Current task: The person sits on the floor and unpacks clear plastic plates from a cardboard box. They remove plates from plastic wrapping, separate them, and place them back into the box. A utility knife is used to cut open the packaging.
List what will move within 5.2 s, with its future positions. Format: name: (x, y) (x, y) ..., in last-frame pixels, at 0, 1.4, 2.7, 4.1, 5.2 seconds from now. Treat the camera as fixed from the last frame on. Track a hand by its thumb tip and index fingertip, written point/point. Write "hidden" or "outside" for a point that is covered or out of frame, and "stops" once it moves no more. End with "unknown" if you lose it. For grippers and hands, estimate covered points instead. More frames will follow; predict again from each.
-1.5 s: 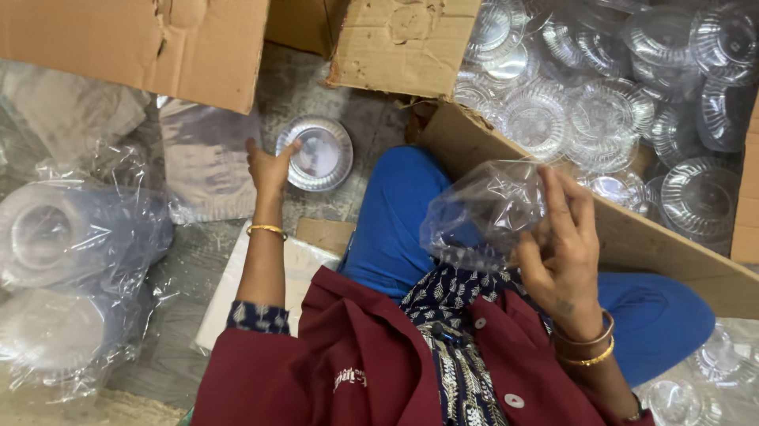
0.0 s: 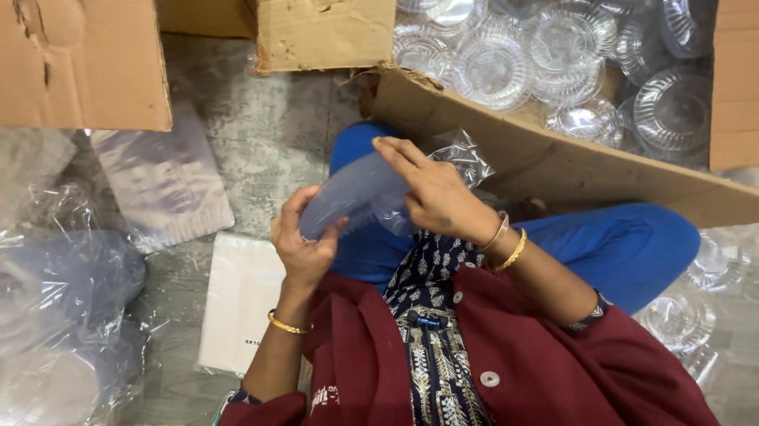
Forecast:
stack of clear plastic plates: (353, 195) (350, 213) (365, 229) (381, 214) (380, 218)
clear plastic bag: (436, 180) (375, 117) (352, 135) (423, 155) (416, 149)
left hand: (342, 213)/(315, 186) (327, 212)/(303, 170) (343, 223)/(320, 193) (363, 241)/(337, 218) (318, 204)/(315, 180)
right hand: (418, 193)/(376, 133) (423, 178)/(424, 178) (418, 212)/(421, 211) (408, 218)/(436, 199) (412, 215)/(432, 187)

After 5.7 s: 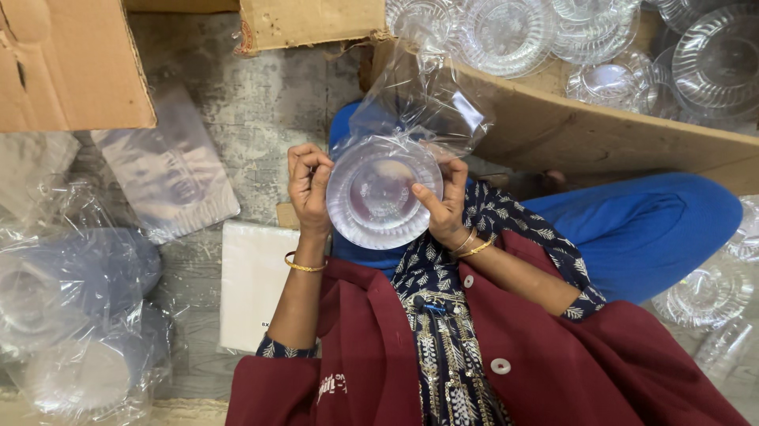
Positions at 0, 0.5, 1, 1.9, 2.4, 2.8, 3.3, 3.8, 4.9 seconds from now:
stack of clear plastic plates: (384, 193) (379, 202) (376, 203) (348, 176) (354, 159) (403, 211) (446, 220) (420, 246) (84, 228)
clear plastic bag: (417, 116) (359, 117) (366, 117) (390, 109) (407, 145) (405, 205) (445, 209) (421, 230) (67, 246)
left hand: (328, 165)/(333, 166) (320, 216)/(325, 212) (341, 209)/(319, 202) (323, 197)/(283, 178) (331, 187)/(299, 181) (376, 203)/(343, 161) (420, 209)/(408, 155) (387, 189)/(394, 188) (62, 280)/(32, 290)
right hand: (417, 189)/(437, 158) (411, 189)/(423, 164) (428, 186)/(432, 180) (406, 192)/(412, 189) (379, 245)/(369, 232) (410, 200)/(410, 123) (458, 196)/(461, 137) (427, 182)/(412, 177) (477, 162)/(485, 152)

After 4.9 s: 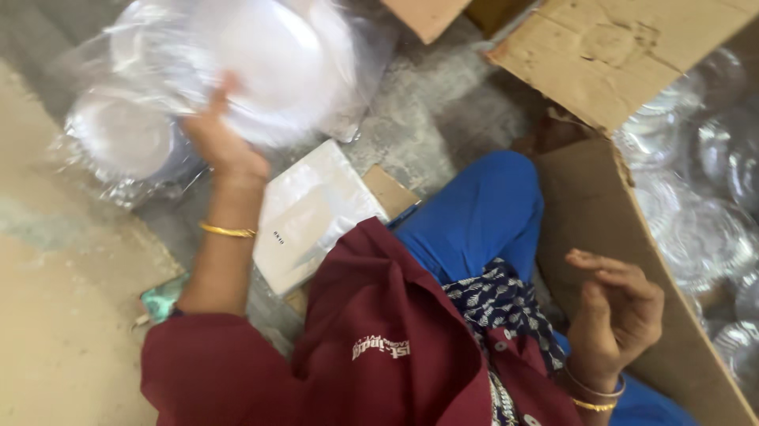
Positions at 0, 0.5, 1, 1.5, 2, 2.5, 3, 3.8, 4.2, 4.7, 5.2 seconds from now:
stack of clear plastic plates: (270, 65) (79, 119) (96, 136) (96, 136) (96, 136) (96, 136) (96, 136) (96, 136) (96, 136) (96, 136) hidden
clear plastic bag: (249, 65) (90, 127) (99, 144) (99, 144) (99, 144) (99, 144) (99, 144) (99, 144) (99, 144) (99, 144) hidden
large open cardboard box: (664, 201) (664, 201) (664, 201) (664, 201) (643, 197) (665, 226) (653, 222) (670, 221) (689, 229) stops
single clear plastic plate: hidden hidden hidden hidden hidden hidden hidden hidden outside (575, 291) (600, 317)
left hand: (225, 81)/(193, 65) (76, 133)/(93, 135) (153, 143)/(85, 148) (649, 198)/(684, 189) (667, 188)/(688, 165) (657, 191)/(671, 173) (664, 188)/(676, 171) (690, 206)/(705, 199) (749, 303)/outside (558, 279)/(551, 271) (547, 293)/(557, 286)
right hand: (591, 279)/(604, 278) (586, 285)/(591, 284) (596, 311)/(603, 303) (758, 296)/outside outside unknown

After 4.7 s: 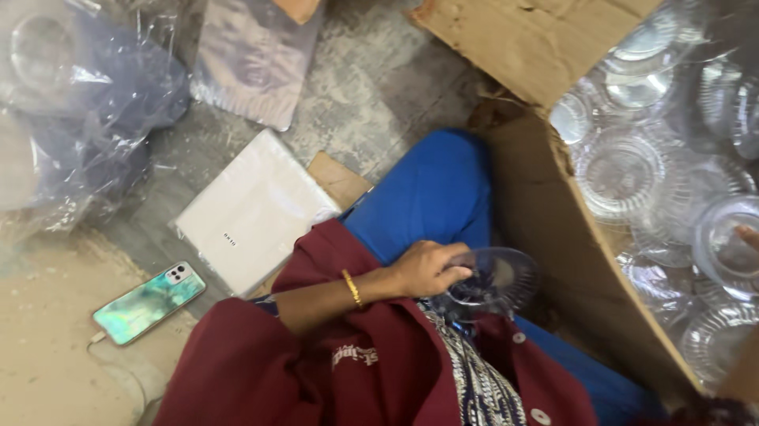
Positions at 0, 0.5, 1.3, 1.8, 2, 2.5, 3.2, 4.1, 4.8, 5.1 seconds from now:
large open cardboard box: (646, 178) (646, 178) (646, 178) (646, 178) (511, 198) (501, 171) outside stops
short stack of clear plastic plates: (743, 287) (706, 281) (303, 229) (287, 207) (278, 197) (272, 197) (246, 158) (297, 116) stops
blue utility knife: hidden hidden hidden hidden hidden hidden hidden (265, 219) (265, 219) (303, 193)
single clear plastic plate: (489, 282) (479, 321) hidden hidden hidden hidden hidden hidden hidden hidden
left hand: (472, 271)/(470, 261) (435, 298)/(444, 291) (313, 234)/(328, 210) (310, 211)/(321, 179) (297, 212)/(306, 178) (267, 206)/(272, 166) (194, 161)/(199, 120) (276, 201)/(258, 170) (276, 217)/(285, 204) (321, 192)/(323, 179)

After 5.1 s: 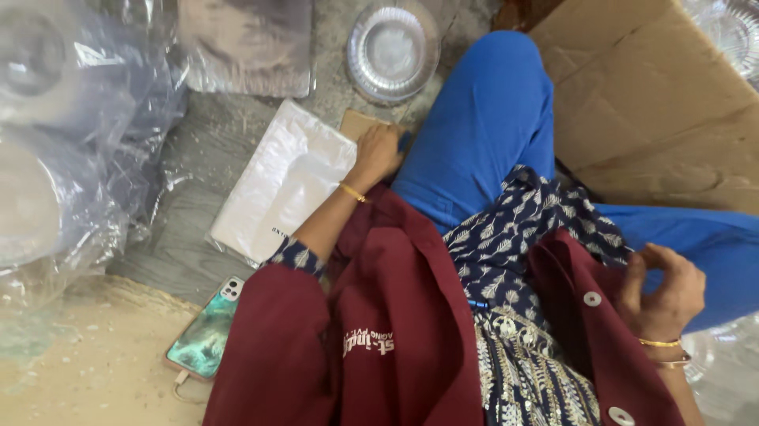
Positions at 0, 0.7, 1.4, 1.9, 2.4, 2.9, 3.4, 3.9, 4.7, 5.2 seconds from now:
short stack of clear plastic plates: (393, 51) (404, 52) (493, 128) (576, 257) (563, 269) (568, 285) (538, 279) (555, 278) (547, 286) (548, 284)
blue utility knife: (403, 142) (359, 50) (417, 122) (635, 221) (604, 243) (595, 252) (603, 240) (584, 213) (474, 247) (510, 225)
left hand: (402, 146)/(400, 133) (383, 65)/(344, 51) (420, 121)/(400, 98) (542, 223)/(549, 177) (531, 231)/(541, 213) (540, 256)/(556, 228) (531, 228)/(550, 209) (519, 202)/(520, 188) (440, 245)/(449, 242) (450, 217)/(453, 215)
right hand: (637, 259)/(650, 259) (597, 233)/(606, 228) (600, 239)/(652, 194) (604, 252)/(621, 227) (590, 263)/(613, 229) (568, 269)/(595, 233) (570, 273)/(593, 237) (586, 270)/(610, 236) (581, 276)/(601, 244) (583, 272)/(600, 238)

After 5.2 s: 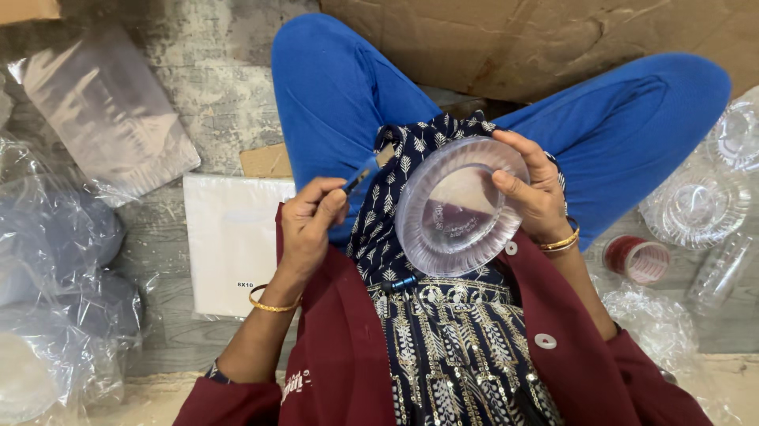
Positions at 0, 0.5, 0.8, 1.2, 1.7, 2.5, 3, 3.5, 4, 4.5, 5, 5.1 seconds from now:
short stack of clear plastic plates: (461, 206) (471, 221) (468, 224) (438, 186) (388, 181) (394, 183) (393, 182) (414, 153) stops
blue utility knife: (359, 179) (390, 166) (426, 174) (342, 117) (318, 163) (329, 171) (332, 187) (383, 201) (401, 219) (395, 229) (396, 251) (397, 234)
single clear plastic plate: hidden hidden hidden hidden hidden hidden hidden (437, 256) (445, 272) (439, 274) (450, 274) (451, 276)
left hand: (339, 192)/(348, 186) (384, 170)/(406, 152) (413, 171)/(428, 166) (359, 113)/(364, 104) (331, 158)/(329, 144) (345, 176)/(335, 157) (350, 187)/(345, 166) (397, 231)/(398, 196) (407, 304)/(411, 219) (404, 317)/(399, 234) (411, 330)/(399, 252) (411, 328)/(406, 237)
right hand: (496, 177)/(499, 135) (501, 179)/(506, 155) (492, 181)/(489, 160) (460, 136)/(450, 116) (393, 150)/(397, 119) (393, 146)/(400, 129) (414, 133)/(415, 124) (431, 186)/(425, 181) (446, 205)/(440, 202) (440, 216)/(433, 211) (455, 207)/(448, 206) (459, 206)/(452, 205)

